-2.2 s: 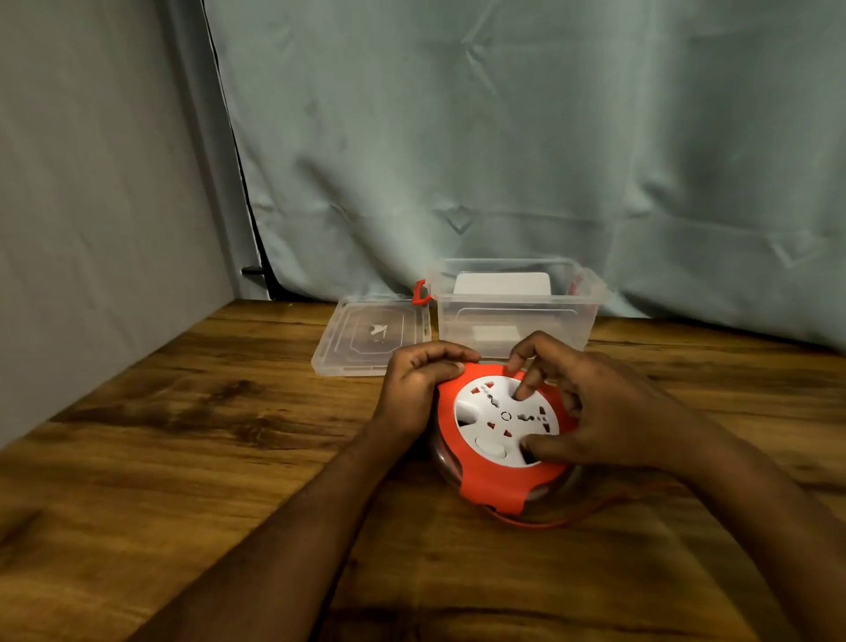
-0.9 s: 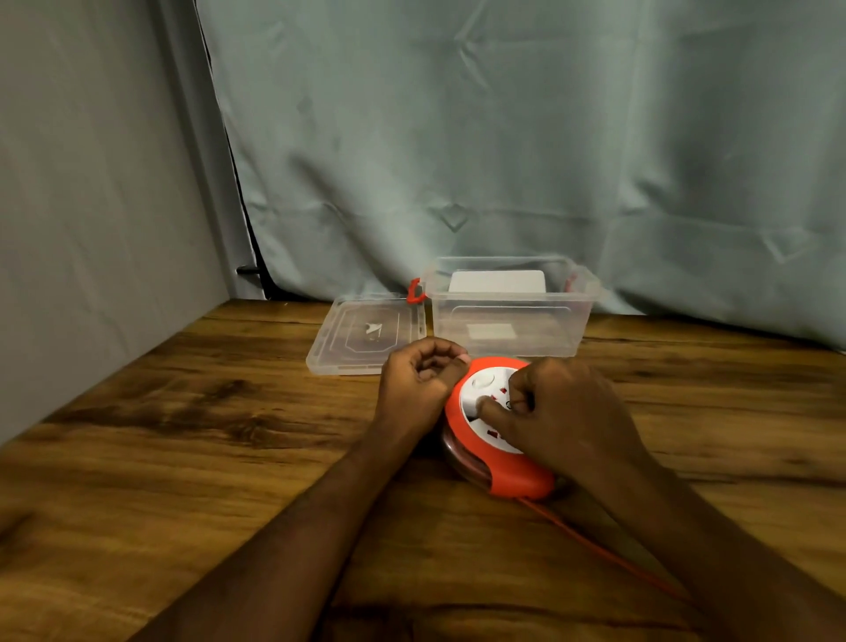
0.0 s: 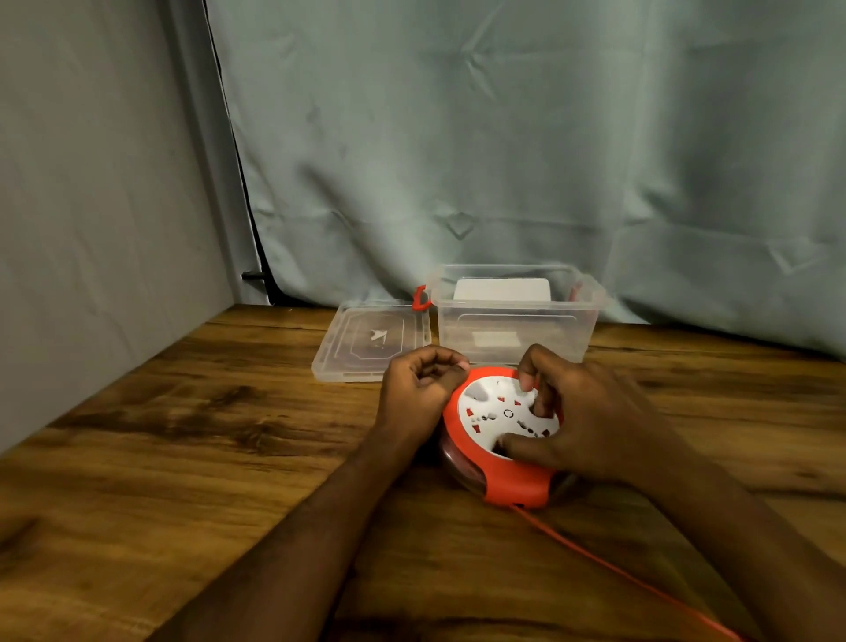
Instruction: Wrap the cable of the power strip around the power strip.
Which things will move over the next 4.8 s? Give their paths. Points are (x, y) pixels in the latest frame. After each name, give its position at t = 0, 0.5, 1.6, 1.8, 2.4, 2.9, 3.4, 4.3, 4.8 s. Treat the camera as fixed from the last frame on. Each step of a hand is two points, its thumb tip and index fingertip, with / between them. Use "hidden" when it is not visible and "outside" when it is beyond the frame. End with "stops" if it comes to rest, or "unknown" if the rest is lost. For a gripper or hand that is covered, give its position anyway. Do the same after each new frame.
left hand: (460, 367)/(463, 364) (459, 366)/(464, 363) (460, 368)/(466, 364) (461, 369)/(464, 354) (471, 371)/(468, 353) (470, 369)/(467, 350) (465, 367)/(459, 346) (472, 371)/(471, 358) (471, 369)/(468, 355)
right hand: (498, 452)/(524, 393) (479, 429)/(552, 433) (493, 447)/(532, 407) (487, 438)/(550, 434) (523, 431)/(508, 391) (514, 460)/(528, 380) (482, 439)/(554, 431) (516, 418)/(516, 364) (519, 462)/(525, 378)

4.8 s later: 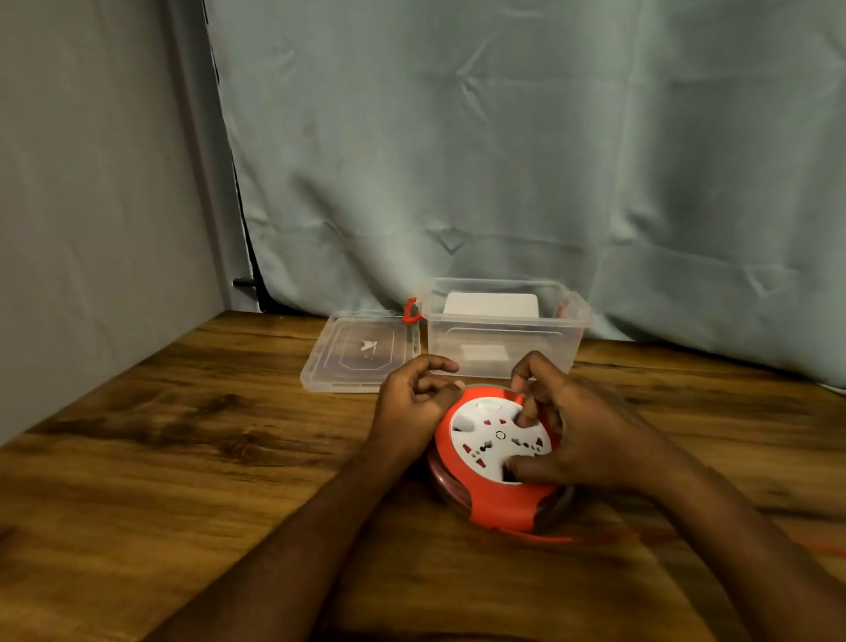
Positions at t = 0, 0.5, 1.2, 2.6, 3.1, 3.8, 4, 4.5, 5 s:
left hand: (459, 383)/(456, 368) (453, 381)/(453, 365) (455, 387)/(459, 382) (453, 384)/(455, 375) (451, 383)/(454, 374) (450, 385)/(453, 377) (451, 384)/(454, 375) (450, 383)/(452, 375) (452, 380)/(445, 354)
right hand: (502, 477)/(510, 393) (469, 456)/(529, 440) (521, 458)/(498, 383) (520, 448)/(507, 409) (498, 467)/(528, 418) (464, 430)/(530, 457) (472, 427)/(505, 431) (516, 461)/(498, 378) (487, 468)/(521, 423)

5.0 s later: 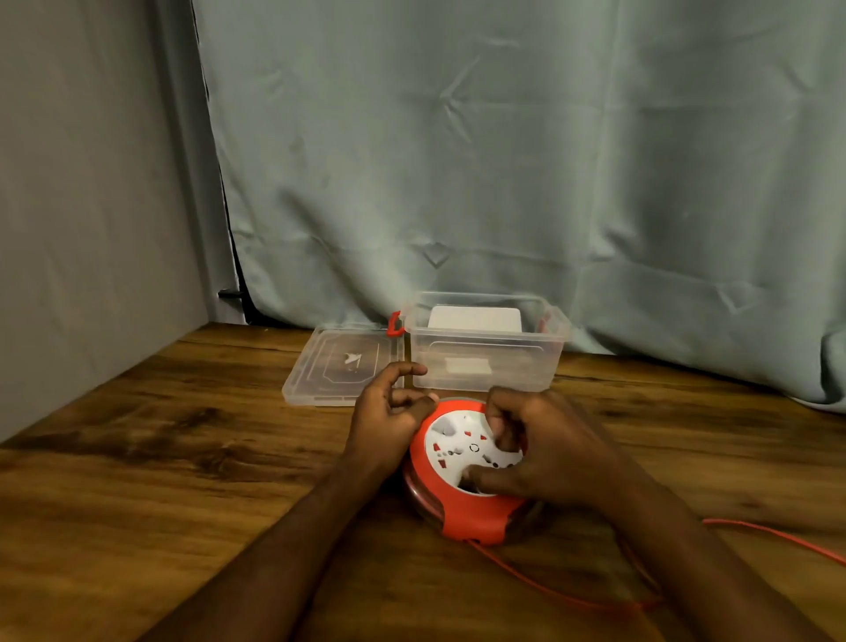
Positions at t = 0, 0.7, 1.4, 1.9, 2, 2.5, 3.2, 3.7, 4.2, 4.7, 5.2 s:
left hand: (433, 394)/(427, 368) (434, 397)/(434, 377) (432, 399)/(432, 376) (434, 397)/(430, 374) (433, 396)/(430, 374) (432, 395)/(429, 375) (434, 397)/(432, 374) (436, 399)/(431, 374) (433, 400)/(428, 377) (433, 401)/(429, 379) (433, 402)/(430, 387)
right hand: (465, 483)/(499, 437) (441, 438)/(482, 454) (500, 473)/(458, 399) (476, 490)/(477, 399) (467, 489)/(482, 410) (435, 460)/(501, 450) (499, 482)/(471, 406) (504, 486)/(487, 401) (477, 490)/(499, 414) (442, 465)/(498, 449) (447, 449)/(488, 455)

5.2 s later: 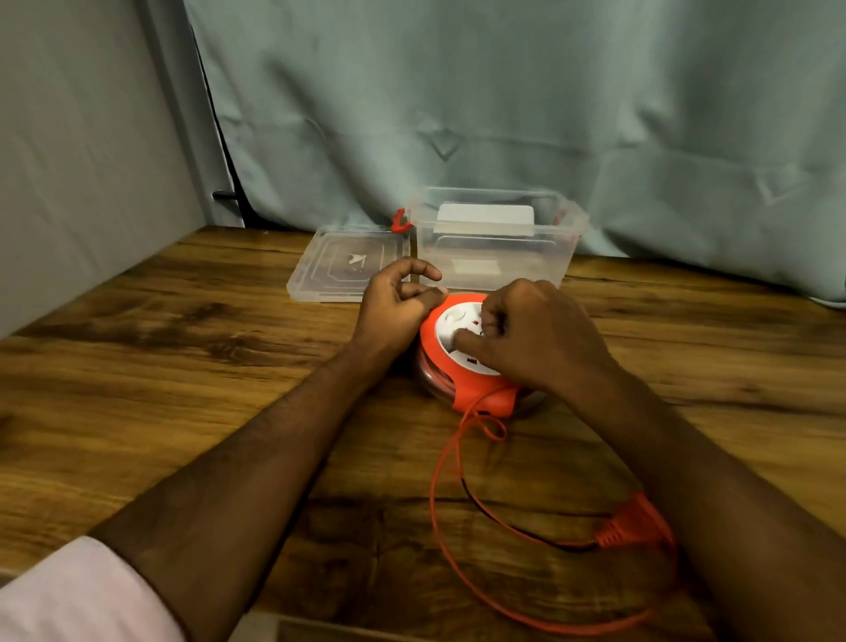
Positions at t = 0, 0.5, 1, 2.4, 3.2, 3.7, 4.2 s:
round orange and white power strip reel with cable: (482, 348) (482, 348) (484, 357) (474, 333) stops
left hand: (440, 293)/(437, 279) (440, 292)/(437, 274) (449, 298)/(442, 285) (423, 284)/(425, 280) (423, 286)/(424, 281) (426, 285)/(427, 282) (430, 284)/(431, 283)
right hand: (453, 335)/(494, 340) (509, 361)/(491, 288) (494, 382)/(511, 294) (508, 350)/(511, 344) (544, 363)/(588, 411) (501, 454)/(496, 415) (510, 335)/(543, 354)

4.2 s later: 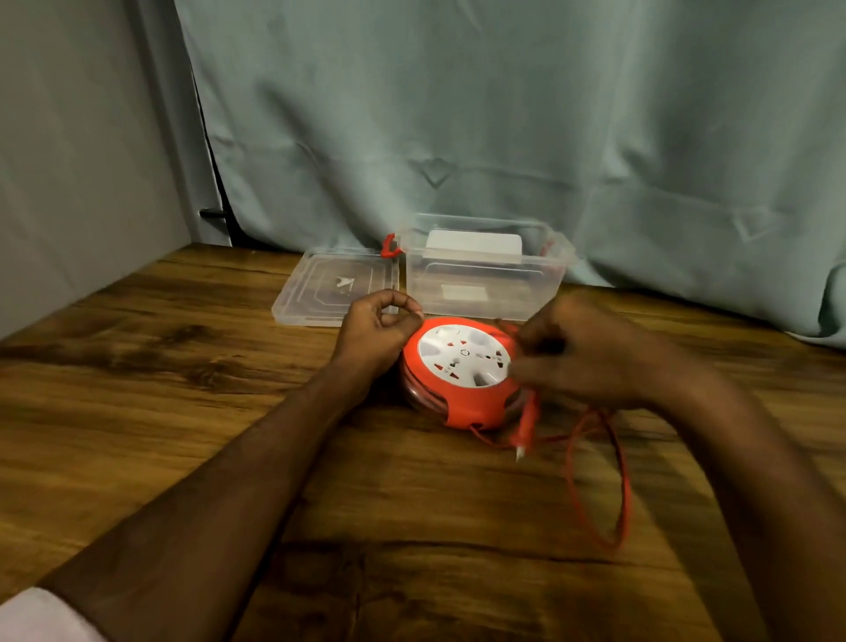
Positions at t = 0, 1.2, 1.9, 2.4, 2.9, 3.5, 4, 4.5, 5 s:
round orange and white power strip reel with cable: (464, 367) (472, 372) (475, 384) stops
left hand: (418, 312)/(419, 311) (425, 319)/(429, 318) (436, 323)/(438, 320) stops
right hand: (498, 370)/(530, 389) (538, 376)/(580, 366) (473, 403)/(498, 354) (429, 365)/(484, 357) (495, 400)/(471, 343) (471, 409)/(491, 342) (438, 374)/(500, 376) (496, 395)/(474, 345) (466, 405)/(493, 354)

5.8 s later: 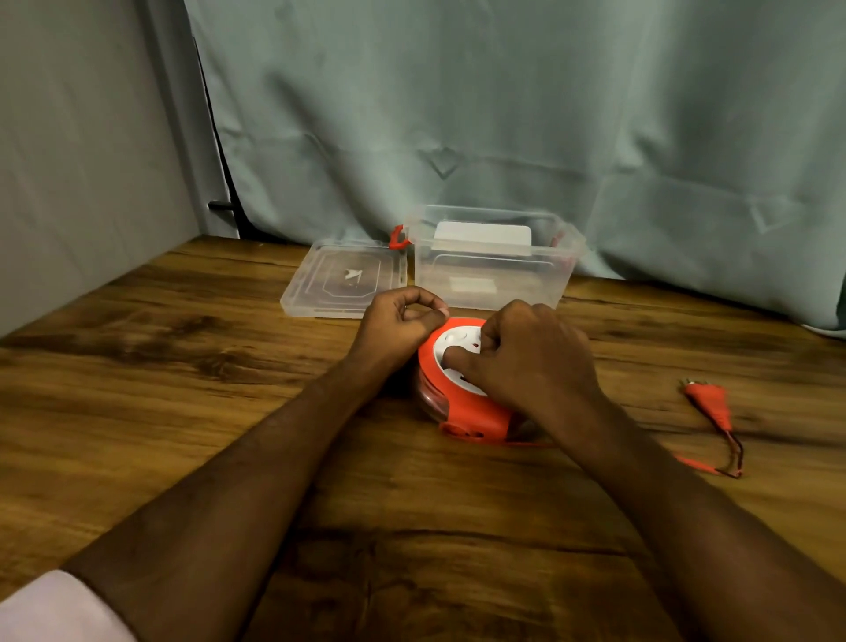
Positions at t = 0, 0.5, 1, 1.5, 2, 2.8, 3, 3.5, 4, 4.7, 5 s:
round orange and white power strip reel with cable: (481, 371) (463, 336) (426, 290) (470, 354) (486, 371) (484, 377) (484, 376) (481, 380) stops
left hand: (441, 310)/(447, 310) (426, 292)/(421, 271) (372, 266)/(360, 257) (435, 301)/(429, 282) (448, 313)/(458, 315) (443, 312)/(455, 308) (443, 313)/(457, 309) (449, 313)/(461, 304) (450, 315)/(458, 305) (449, 315)/(460, 306) (454, 317)/(466, 308)
right hand: (440, 344)/(480, 339) (533, 287)/(534, 271) (418, 364)/(405, 360) (546, 364)/(569, 375) (507, 386)/(483, 316) (447, 367)/(515, 371) (455, 360)/(505, 380) (504, 386)/(472, 320) (486, 401)/(512, 359) (515, 380)/(491, 344) (512, 394)/(470, 316)

